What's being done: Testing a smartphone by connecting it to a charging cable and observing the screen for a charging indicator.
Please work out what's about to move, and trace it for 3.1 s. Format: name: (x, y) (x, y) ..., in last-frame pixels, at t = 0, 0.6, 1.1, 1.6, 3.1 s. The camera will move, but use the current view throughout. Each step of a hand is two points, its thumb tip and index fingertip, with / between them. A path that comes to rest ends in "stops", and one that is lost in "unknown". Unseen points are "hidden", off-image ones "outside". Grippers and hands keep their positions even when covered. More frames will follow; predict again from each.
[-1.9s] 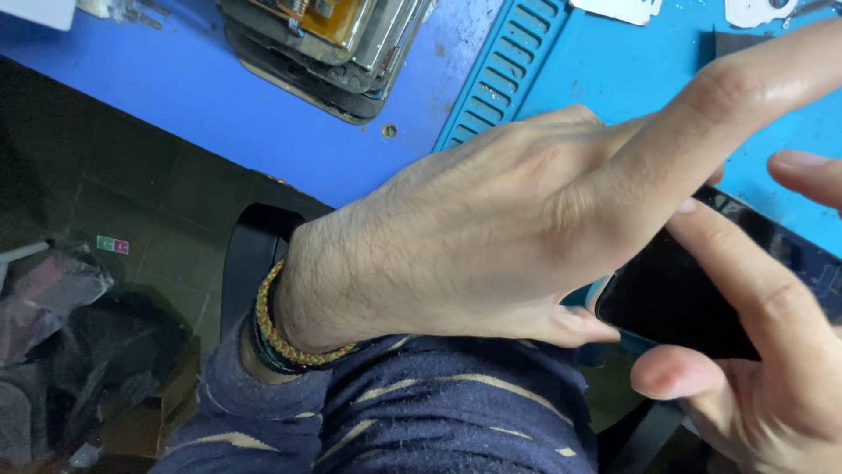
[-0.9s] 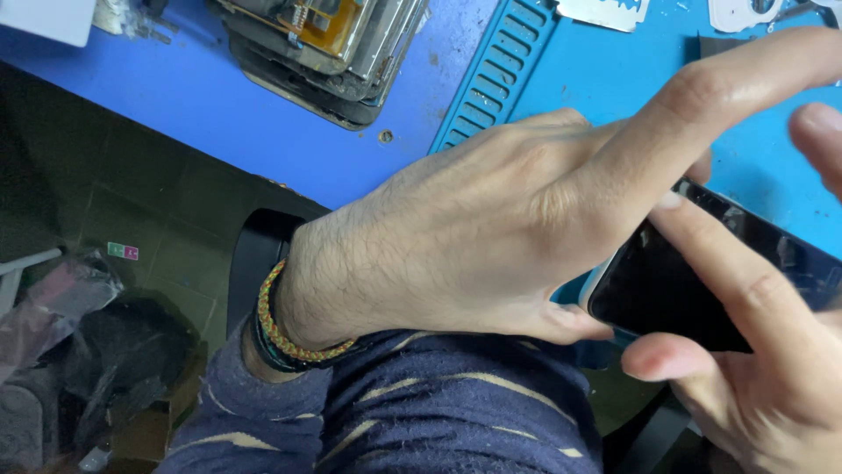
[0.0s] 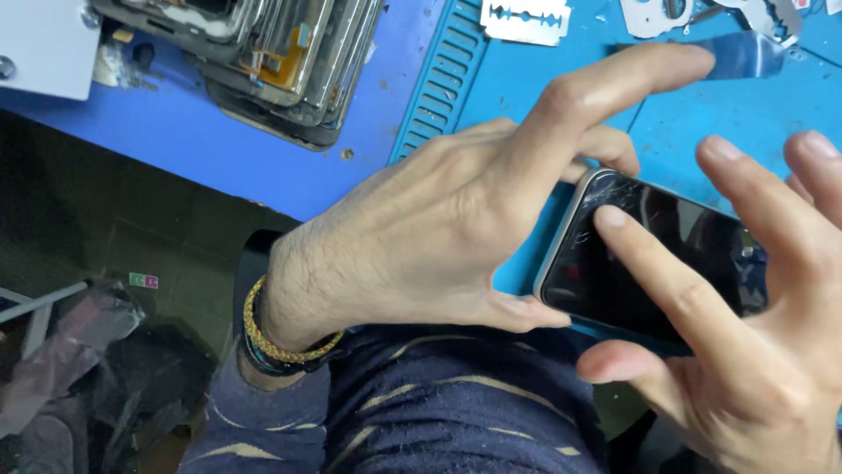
black smartphone with cracked screen: (662, 261) (680, 272) (709, 284) (724, 290) (695, 293)
left hand: (532, 332)/(600, 106) (534, 321)/(594, 113) (556, 323)/(631, 109) (569, 315)/(674, 116) (544, 307)/(658, 125)
right hand: (569, 356)/(627, 227) (769, 360)/(787, 323) unknown

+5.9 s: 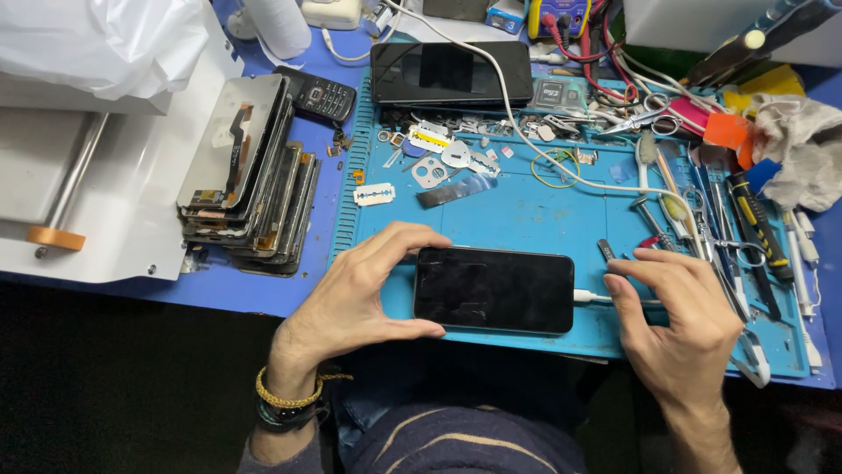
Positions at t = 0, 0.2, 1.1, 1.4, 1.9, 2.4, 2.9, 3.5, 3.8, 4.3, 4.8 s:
black smartphone with cracked screen: (493, 290) (493, 290) (493, 293) (490, 296) (482, 293) (478, 295) (474, 295) (483, 294) (489, 296) stops
left hand: (438, 332)/(441, 243) (438, 332)/(442, 243) (436, 335)/(440, 246) (436, 336)/(437, 248) (432, 340)/(426, 248) (436, 346)/(419, 237) (435, 346)/(404, 228) (432, 343)/(430, 246) (432, 341)/(441, 249) (431, 345)/(440, 252) (429, 347)/(447, 256)
right hand: (613, 275)/(621, 269) (612, 275)/(620, 269) (611, 275)/(620, 271) (617, 282)/(618, 277) (631, 305)/(624, 291) (630, 303)/(624, 291) (630, 309)/(625, 297) (627, 306)/(623, 294) stops

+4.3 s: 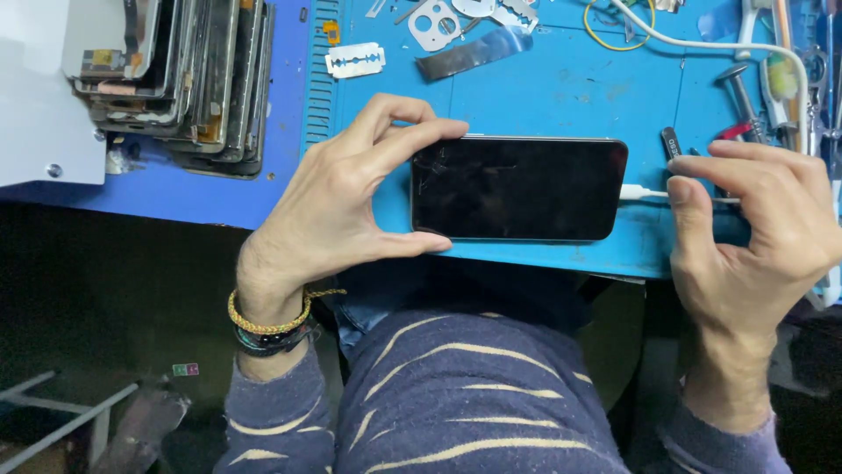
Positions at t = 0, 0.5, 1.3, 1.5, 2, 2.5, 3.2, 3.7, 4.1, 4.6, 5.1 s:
left hand: (441, 248)/(458, 127) (438, 250)/(468, 133) (439, 250)/(469, 120) (442, 252)/(467, 110) (444, 254)/(474, 124) (446, 247)/(473, 126) (446, 245)/(473, 124) (448, 246)/(479, 121) (451, 245)/(479, 119) (450, 245)/(480, 120) (445, 246)/(472, 123)
right hand: (691, 203)/(691, 187) (690, 201)/(691, 186) (690, 199)/(691, 182) (693, 200)/(692, 184) (685, 182)/(697, 176) (680, 180)/(698, 167) (686, 177)/(705, 162) (687, 172)/(703, 167) (690, 170)/(709, 165) (698, 172)/(718, 159) outside

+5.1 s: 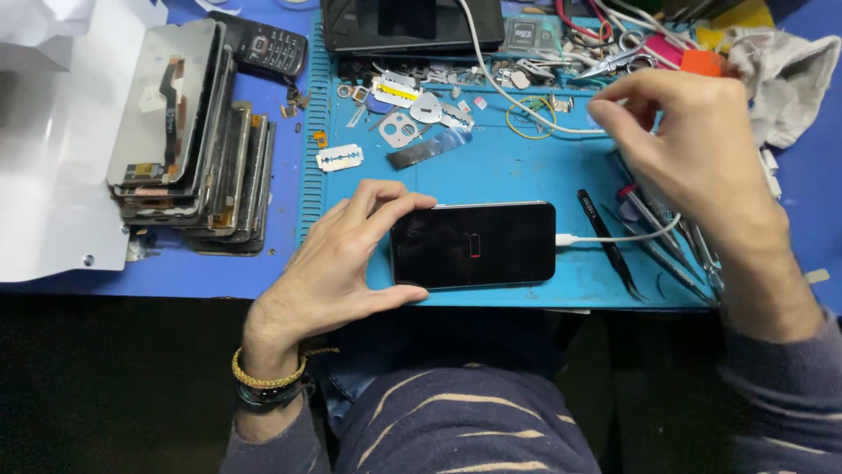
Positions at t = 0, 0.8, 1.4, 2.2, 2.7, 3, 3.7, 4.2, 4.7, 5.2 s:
yellow rubber band: (531, 117) (524, 109) (525, 25) (519, 28) stops
small green circuit piece: (535, 105) (535, 105) (535, 105) (512, 92) (504, 74) stops
right hand: (602, 109)/(608, 97) (554, 83)/(567, 74) (554, 17)/(573, 19) (527, 95)/(527, 77) (545, 102)/(553, 85) (540, 110)/(548, 99) (538, 84)/(546, 67) (525, 74)/(525, 54) (579, 100)/(564, 85) (576, 106)/(568, 87)

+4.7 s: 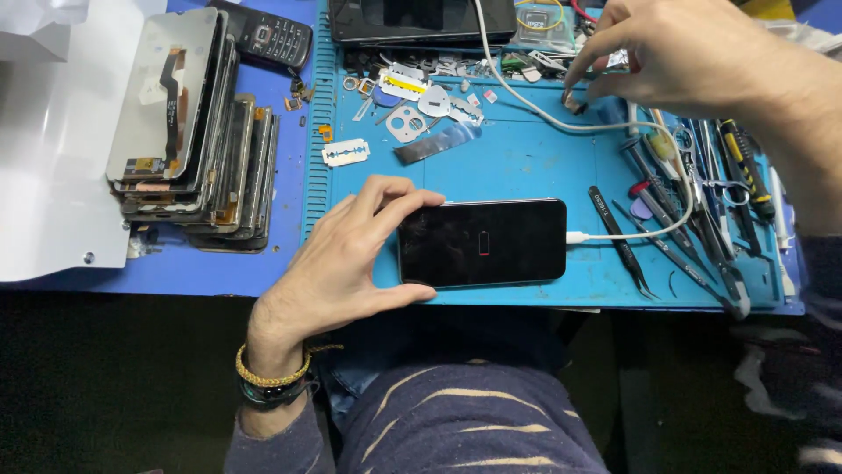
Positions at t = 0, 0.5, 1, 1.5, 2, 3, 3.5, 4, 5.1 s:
black smartphone with cracked screen: (482, 242) (483, 244) (482, 243) (485, 244) (494, 242) hidden hidden (400, 212) (517, 250)
small black and silver phone component: (574, 103) (579, 103) (666, 150) (660, 177) hidden hidden hidden hidden hidden
right hand: (596, 90)/(580, 74) (593, 97)/(585, 77) (675, 175)/(661, 175) (673, 209)/(652, 205) (781, 296)/(750, 279) (718, 453)/(725, 446) (795, 460)/(818, 467) (741, 471)/outside (545, 295)/(593, 188)

